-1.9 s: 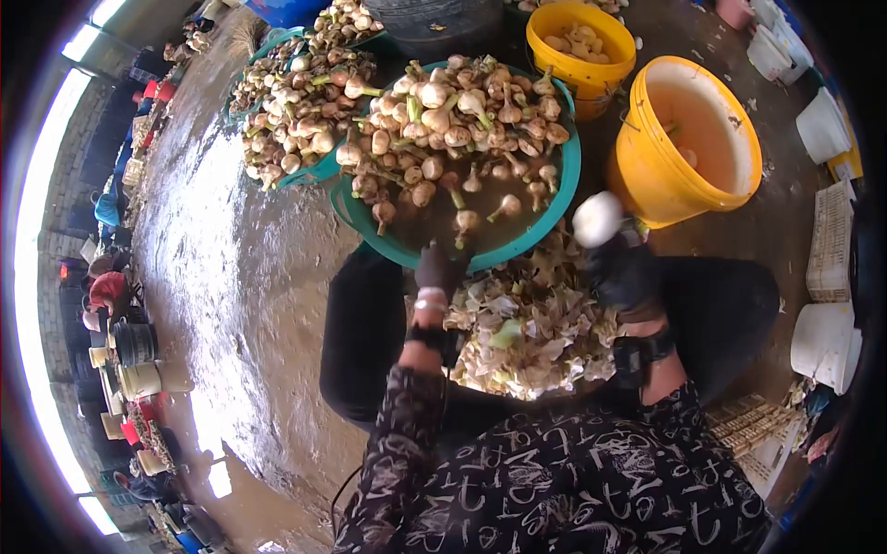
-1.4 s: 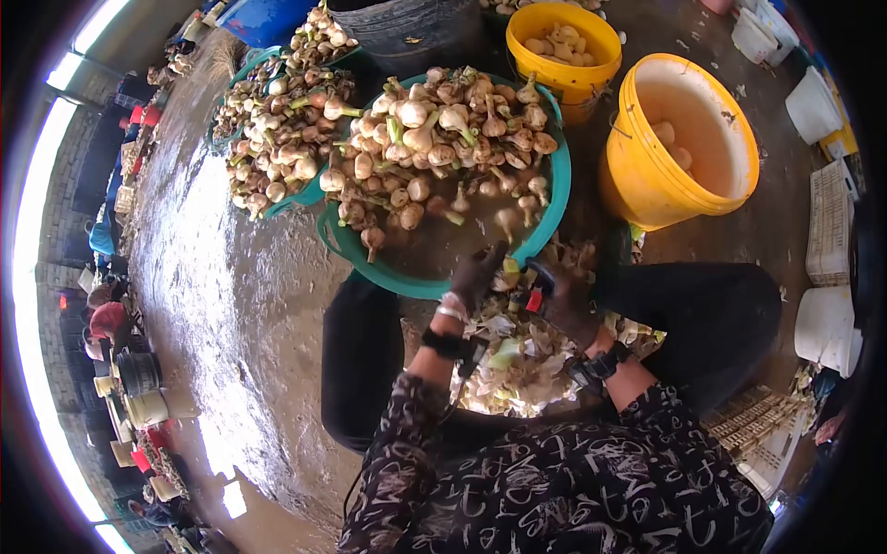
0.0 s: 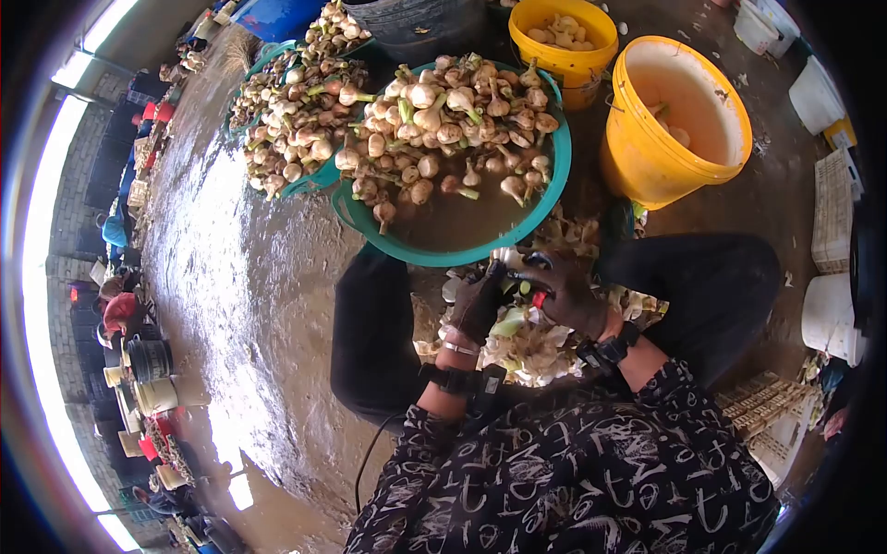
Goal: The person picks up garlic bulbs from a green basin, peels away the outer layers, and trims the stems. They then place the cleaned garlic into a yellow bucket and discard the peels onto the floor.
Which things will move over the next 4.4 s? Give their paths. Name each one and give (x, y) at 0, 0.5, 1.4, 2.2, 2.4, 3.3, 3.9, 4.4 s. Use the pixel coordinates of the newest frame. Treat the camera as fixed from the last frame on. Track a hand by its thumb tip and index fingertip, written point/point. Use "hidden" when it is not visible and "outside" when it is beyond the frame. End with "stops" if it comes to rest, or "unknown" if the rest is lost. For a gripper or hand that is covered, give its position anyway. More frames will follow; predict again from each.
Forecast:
small knife with red and black handle: (538, 298) (590, 238) (551, 242) (565, 286) (547, 301) (622, 92) (545, 245) (552, 263)
garlic bulb with short stem: (516, 266) (562, 249) hidden hidden hidden hidden hidden hidden
garlic bulb with pale stem: (513, 186) (513, 186) (526, 240) (538, 277) (525, 272) (555, 41) hidden hidden
pinkish garlic bulb with green stem: (452, 184) (452, 184) (452, 184) (452, 184) (452, 184) (480, 215) (509, 247) (529, 280)
left hand: (506, 271)/(508, 265) (503, 363)/(489, 350) (545, 252)/(532, 224) (512, 261)/(523, 264) (508, 262)/(515, 261) (473, 207)/(464, 181) (524, 256)/(514, 238) (532, 284)/(529, 263)
right hand: (534, 284)/(524, 260) (587, 225)/(570, 229) (543, 233)/(549, 237) (547, 286)/(534, 257) (545, 290)/(525, 254) (610, 79)/(586, 79) (533, 234)/(532, 229) (540, 257)/(536, 269)

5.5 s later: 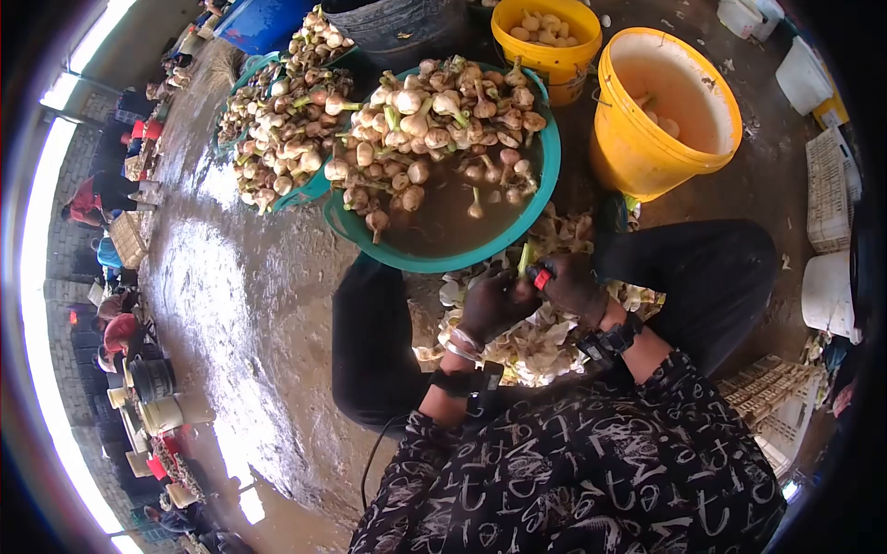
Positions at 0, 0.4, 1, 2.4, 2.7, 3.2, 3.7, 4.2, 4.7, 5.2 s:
small knife with red and black handle: (542, 278) (556, 263) (545, 269) (532, 297) (568, 259) (561, 251) (546, 277) (559, 242) (569, 234) (583, 142)
pinkish garlic bulb with green stem: (524, 284) (536, 278) (525, 269) (507, 271) (526, 278) (534, 256) (526, 277) (533, 256) (547, 247) (530, 7)
small garlic bulb with thin stem: (475, 209) (475, 209) (475, 209) (475, 209) (475, 209) (475, 209) (475, 209) (475, 209) (475, 209) (498, 206)
left hand: (535, 295)/(518, 275) (531, 272)/(503, 239) (530, 279)/(528, 276) (496, 272)/(497, 264) (503, 289)/(495, 272) (501, 307)/(508, 299) (522, 283)/(520, 272) (512, 251)/(512, 240) (534, 348)/(530, 338) (512, 223)/(502, 215)
right hand: (532, 269)/(538, 267) (544, 255)/(526, 259) (536, 258)/(539, 276) (528, 280)/(516, 267) (547, 252)/(537, 240) (550, 243)/(534, 249) (531, 267)/(526, 263) (550, 231)/(537, 230) (556, 243)/(550, 227) (578, 123)/(555, 134)

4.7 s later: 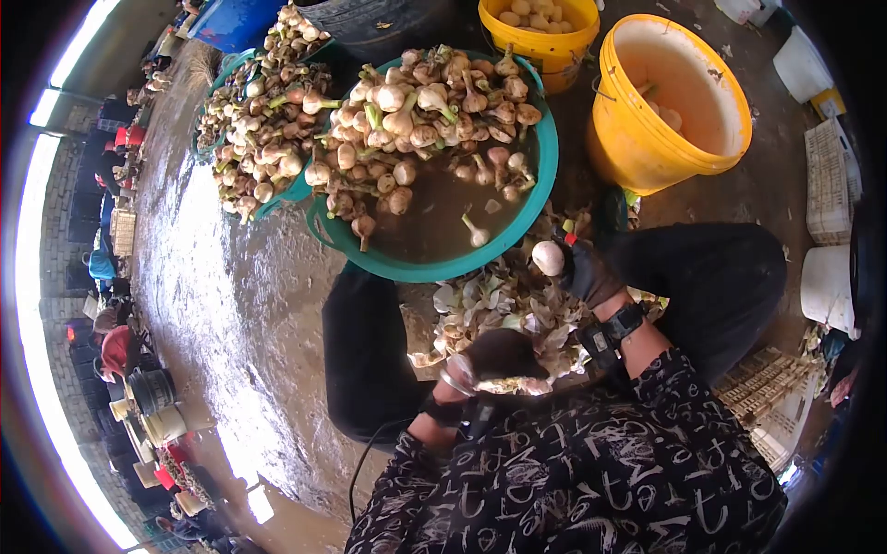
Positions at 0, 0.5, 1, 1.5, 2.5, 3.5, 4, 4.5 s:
small knife with red and black handle: (570, 240) (589, 146) (544, 272) (551, 284) (568, 235) (548, 254) (562, 274) (560, 286)
pinkish garlic bulb with green stem: (547, 258) outside hidden hidden hidden hidden hidden hidden
small garlic bulb with thin stem: (478, 237) (496, 220) (514, 281) (527, 298) (549, 248) hidden hidden hidden
garlic bulb with green stem: hidden hidden hidden hidden hidden (520, 256) (541, 289) (537, 273)
left hand: (534, 363)/(530, 351) (508, 226)/(496, 216) (531, 283)/(520, 257) (527, 302)/(523, 284) (527, 308)/(507, 280) (538, 267)/(523, 239) (537, 297)/(535, 275) (519, 287)/(514, 272)
right hand: (557, 250)/(550, 233) (584, 126)/(557, 136) (530, 264)/(533, 257) (537, 285)/(534, 266) (565, 220)/(552, 226) (537, 241)/(544, 238) (550, 265)/(536, 270) (544, 273)/(539, 259)

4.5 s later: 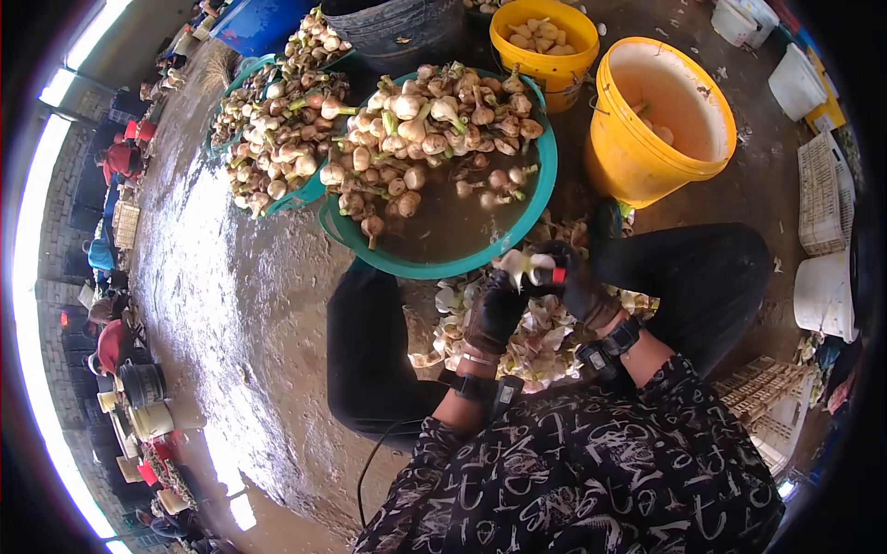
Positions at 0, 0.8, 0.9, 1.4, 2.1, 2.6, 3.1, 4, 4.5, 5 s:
small knife with red and black handle: (557, 276) hidden hidden hidden (601, 108) (531, 247) (553, 271) (570, 234) (593, 104) (518, 245)
garlic bulb with green stem: (536, 266) (548, 249) (541, 249) (545, 243) (557, 69) hidden hidden hidden hidden hidden
small garlic bulb with pale stem: (489, 199) (489, 199) (489, 199) (489, 199) (500, 225) (508, 244) (532, 282) (547, 245) (525, 22) hidden
small brownish garlic bulb: (463, 187) (463, 187) (463, 187) (463, 187) (463, 187) (463, 187) (463, 187) (463, 187) (481, 216) (500, 248)
left hand: (519, 280)/(514, 267) (525, 271)/(509, 255) (536, 255)/(525, 244) (539, 255)/(535, 245) (505, 219)/(501, 202) (525, 260)/(513, 238) (532, 284)/(527, 273) (520, 345)/(517, 330) (461, 204)/(442, 190) (516, 256)/(504, 231)
right hand: (543, 263)/(538, 251) (549, 246)/(536, 246) (555, 241)/(536, 243) (556, 237)/(536, 242) (586, 107)/(561, 108) (520, 237)/(525, 231) (539, 263)/(540, 271) (566, 227)/(548, 234) (586, 95)/(550, 98) (506, 231)/(518, 236)

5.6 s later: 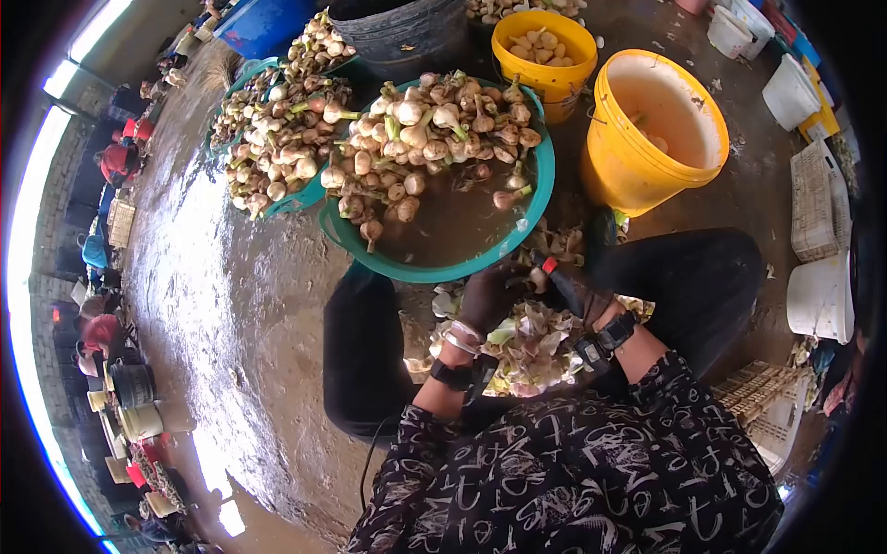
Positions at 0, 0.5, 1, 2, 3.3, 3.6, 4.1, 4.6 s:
small knife with red and black handle: (549, 265) (550, 274) (549, 263) (572, 163) (566, 270) (555, 280) (549, 300) (569, 211)
small brownish garlic bulb: (535, 277) (530, 271) (533, 272) (548, 171) hidden hidden hidden hidden
pinkish garlic bulb with green stem: (503, 199) (503, 199) (503, 199) (511, 203) (543, 279) (535, 289) (529, 276) (547, 221)
left hand: (530, 284)/(526, 267) (512, 284)/(515, 273) (517, 271)/(511, 265) (510, 215)/(500, 197) (554, 296)/(537, 262) (530, 295)/(533, 276) (508, 295)/(501, 270) (519, 327)/(523, 310)
right hand: (538, 272)/(528, 264) (537, 267)/(530, 253) (533, 260)/(525, 249) (571, 151)/(553, 150) (560, 258)/(545, 275) (543, 271)/(542, 276) (534, 288)/(530, 259) (560, 199)/(544, 204)

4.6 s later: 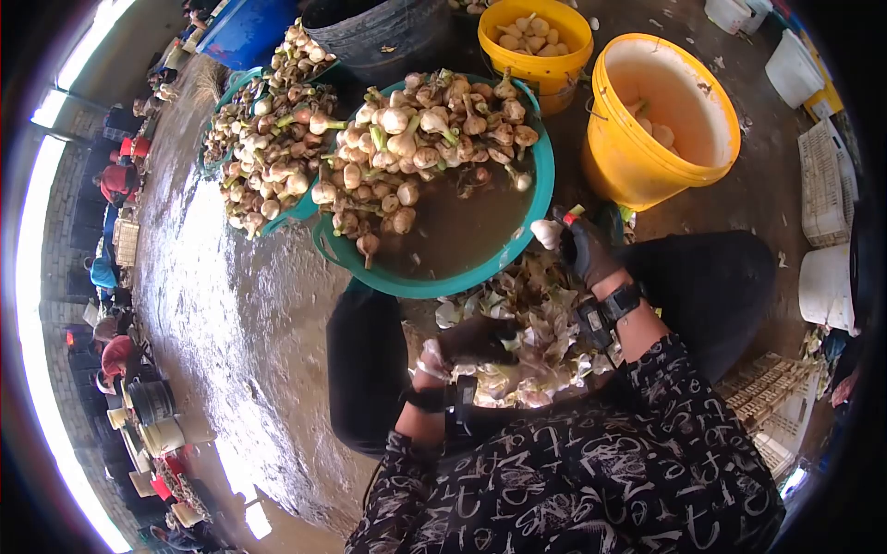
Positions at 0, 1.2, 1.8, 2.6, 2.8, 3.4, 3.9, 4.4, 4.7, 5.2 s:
small knife with red and black handle: (570, 219) (560, 270) (549, 313) (565, 230) (587, 126) (525, 248) (545, 288) (548, 289) (541, 319) (533, 316)
pale garlic bulb with green stem: (523, 180) (534, 281) (534, 289) (537, 242) (542, 104) hidden hidden hidden hidden hidden
small reddish garlic bulb: (482, 175) (482, 175) (482, 175) (482, 175) (482, 175) (502, 257) (518, 296) (524, 296) (524, 313) (517, 305)
left hand: (519, 349)/(523, 330) (544, 290)/(527, 255) (518, 295)/(520, 285) (497, 247)/(488, 245) (481, 190)/(469, 188) (509, 263)/(495, 265) (523, 309)/(517, 287) (519, 309)/(510, 276) (513, 311)/(513, 297) (505, 312)/(504, 306)
right hand: (560, 206)/(543, 213) (549, 274)/(539, 266) (539, 303)/(532, 274) (560, 219)/(549, 226) (579, 127)/(551, 130) (514, 248)/(509, 248) (535, 282)/(530, 286) (539, 287)/(534, 291) (532, 308)/(535, 295) (532, 305)/(523, 283)

